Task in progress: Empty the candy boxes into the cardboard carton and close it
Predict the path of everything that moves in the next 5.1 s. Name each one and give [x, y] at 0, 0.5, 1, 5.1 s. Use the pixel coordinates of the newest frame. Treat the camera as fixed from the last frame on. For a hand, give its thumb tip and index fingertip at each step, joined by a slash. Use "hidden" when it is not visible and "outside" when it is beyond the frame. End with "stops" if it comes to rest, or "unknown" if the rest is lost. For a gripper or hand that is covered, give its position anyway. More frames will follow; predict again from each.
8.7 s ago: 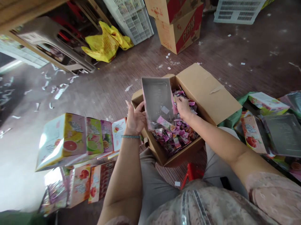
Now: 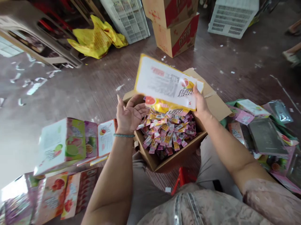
yellow grapefruit candy box: [168, 86] [202, 87] [250, 148] [250, 148]
green guava candy box: [61, 145] [61, 145] [61, 145] [142, 115]
left hand: [120, 97]/[139, 94] [135, 103]/[142, 105] [115, 108]/[118, 110] [122, 114]/[131, 111]
right hand: [191, 84]/[184, 83] [226, 95]/[212, 97] [209, 128]/[215, 113] [180, 93]/[180, 102]

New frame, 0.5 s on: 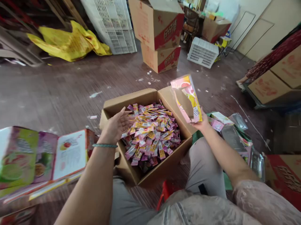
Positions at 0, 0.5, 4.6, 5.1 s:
yellow grapefruit candy box: [187, 99] [219, 140] stops
green guava candy box: [17, 157] [17, 157] [126, 124] [138, 122]
left hand: [124, 110]/[131, 113] [101, 114]/[105, 116] [104, 123]/[114, 120] [126, 119]/[132, 117]
right hand: [203, 106]/[193, 108] [192, 133]/[196, 120] [167, 104]/[167, 112] [171, 100]/[169, 107]

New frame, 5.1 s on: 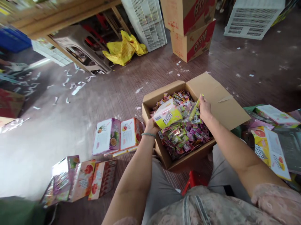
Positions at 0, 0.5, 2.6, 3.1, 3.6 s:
green guava candy box: [167, 115] [168, 111] [227, 96] outside hidden
left hand: [158, 112]/[163, 109] [148, 107]/[161, 105] [169, 115]/[168, 116] [135, 116]/[134, 119] [137, 161]/[138, 162]
right hand: [201, 91]/[197, 100] [184, 106]/[185, 106] [231, 98]/[225, 102] unknown

